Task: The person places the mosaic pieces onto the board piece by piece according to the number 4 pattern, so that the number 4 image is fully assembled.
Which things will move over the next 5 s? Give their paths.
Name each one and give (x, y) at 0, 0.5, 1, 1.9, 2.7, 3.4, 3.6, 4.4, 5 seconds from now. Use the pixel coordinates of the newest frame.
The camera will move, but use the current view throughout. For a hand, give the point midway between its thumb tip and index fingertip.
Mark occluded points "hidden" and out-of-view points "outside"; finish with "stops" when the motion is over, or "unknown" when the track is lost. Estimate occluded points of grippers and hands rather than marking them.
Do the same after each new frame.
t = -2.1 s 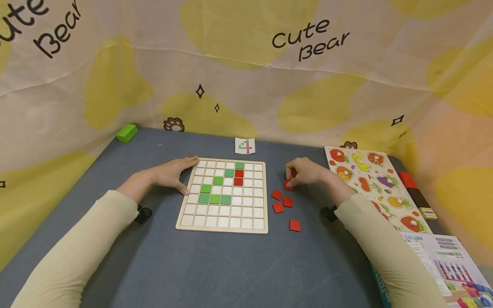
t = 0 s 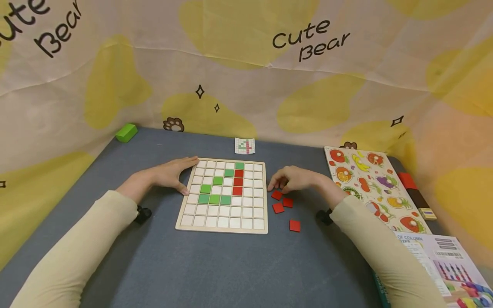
red square mosaic tile: (277, 195) (276, 193) (268, 186) (237, 199) stops
red square mosaic tile: (278, 208) (278, 208) (278, 208) (278, 208) (278, 208) (277, 207) (277, 206) (244, 201) (235, 211)
right hand: (274, 192) (275, 194) (264, 186) (235, 197) (262, 193) (274, 210) (274, 209) (241, 199) (234, 209)

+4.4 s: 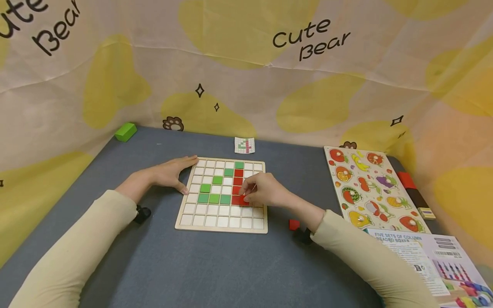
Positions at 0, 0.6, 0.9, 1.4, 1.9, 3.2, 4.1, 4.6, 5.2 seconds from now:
red square mosaic tile: (243, 201) (235, 211) stops
red square mosaic tile: (288, 202) (288, 202) (288, 202) (288, 202) (288, 201) (236, 216) (235, 222) stops
red square mosaic tile: (294, 224) (294, 224) (294, 224) (294, 224) (294, 224) (294, 224) (294, 224) (294, 224) (288, 215)
right hand: (241, 198) (234, 208) (243, 204) (284, 201) (287, 204) (235, 214) (257, 216) (291, 226) (285, 214)

